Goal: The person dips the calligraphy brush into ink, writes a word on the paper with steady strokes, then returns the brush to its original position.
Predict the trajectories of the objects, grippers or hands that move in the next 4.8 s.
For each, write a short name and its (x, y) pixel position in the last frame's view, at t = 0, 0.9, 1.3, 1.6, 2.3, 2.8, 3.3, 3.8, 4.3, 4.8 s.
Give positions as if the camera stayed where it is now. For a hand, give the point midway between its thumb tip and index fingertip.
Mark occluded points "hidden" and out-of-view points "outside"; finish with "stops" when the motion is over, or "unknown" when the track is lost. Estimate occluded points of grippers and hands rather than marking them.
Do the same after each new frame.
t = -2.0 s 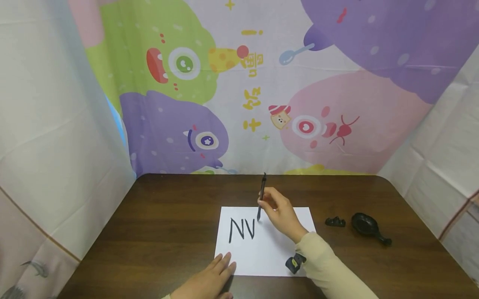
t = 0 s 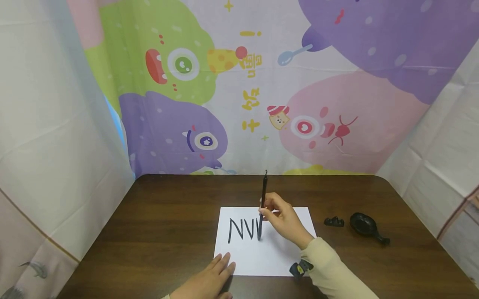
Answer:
black calligraphy brush: (263, 206) (270, 196) (273, 190) (273, 191) (270, 194) (270, 196) (269, 199) (269, 202) stops
right hand: (257, 204) (264, 195) (266, 189) (265, 190) (264, 193) (263, 195) (263, 198) (262, 201) (264, 204) (265, 200)

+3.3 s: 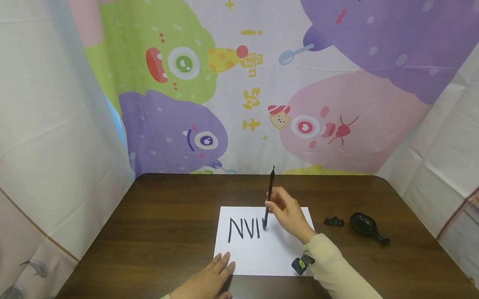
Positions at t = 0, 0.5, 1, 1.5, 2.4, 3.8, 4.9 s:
black calligraphy brush: (269, 199) (269, 202) (270, 205) (271, 202) (273, 189) (275, 194) (272, 200)
right hand: (263, 198) (263, 201) (264, 204) (266, 200) (267, 188) (269, 193) (265, 198)

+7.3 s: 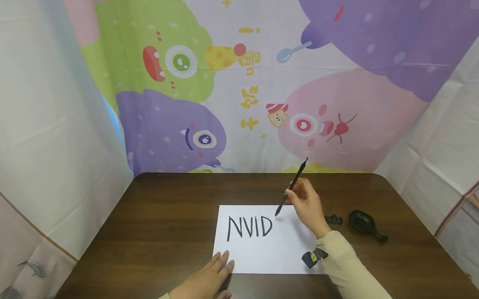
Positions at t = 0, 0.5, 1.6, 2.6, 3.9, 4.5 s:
black calligraphy brush: (291, 187) (290, 189) (285, 193) (284, 197) (295, 188) (295, 188)
right hand: (283, 186) (282, 189) (278, 192) (277, 195) (287, 188) (287, 188)

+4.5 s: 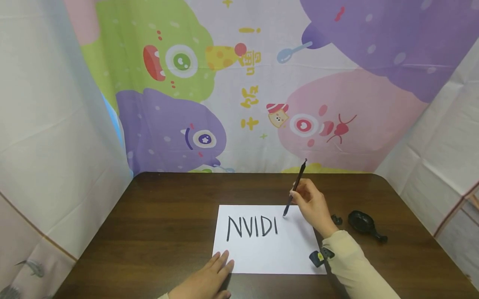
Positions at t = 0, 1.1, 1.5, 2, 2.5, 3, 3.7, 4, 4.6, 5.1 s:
black calligraphy brush: (295, 189) (289, 192) (287, 195) (285, 199) (284, 200) (296, 188) (298, 187) (298, 188) (298, 191) (299, 194)
right hand: (287, 188) (282, 192) (280, 194) (279, 197) (278, 199) (288, 188) (290, 186) (290, 187) (291, 190) (291, 193)

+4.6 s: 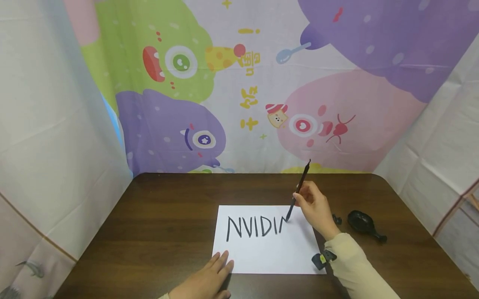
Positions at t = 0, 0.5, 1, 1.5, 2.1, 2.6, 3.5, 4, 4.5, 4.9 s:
black calligraphy brush: (298, 191) (299, 194) (300, 198) (301, 201) (301, 191) (298, 193) (300, 193) (301, 193) (309, 188) (312, 186)
right hand: (290, 190) (290, 193) (292, 197) (293, 199) (293, 191) (291, 192) (292, 192) (294, 192) (301, 188) (305, 185)

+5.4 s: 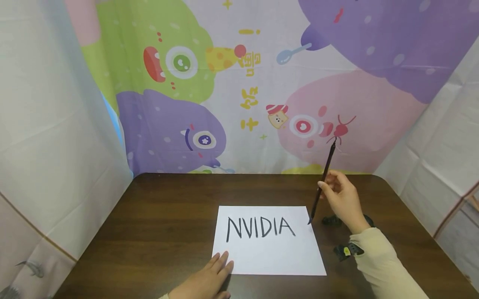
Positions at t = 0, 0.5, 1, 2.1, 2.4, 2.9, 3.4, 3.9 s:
black calligraphy brush: (323, 181) (335, 176) (335, 179) (331, 198) (329, 200) (327, 202) (327, 208) (326, 209)
right hand: (314, 178) (326, 172) (327, 175) (322, 186) (320, 189) (319, 192) (319, 195) (318, 196)

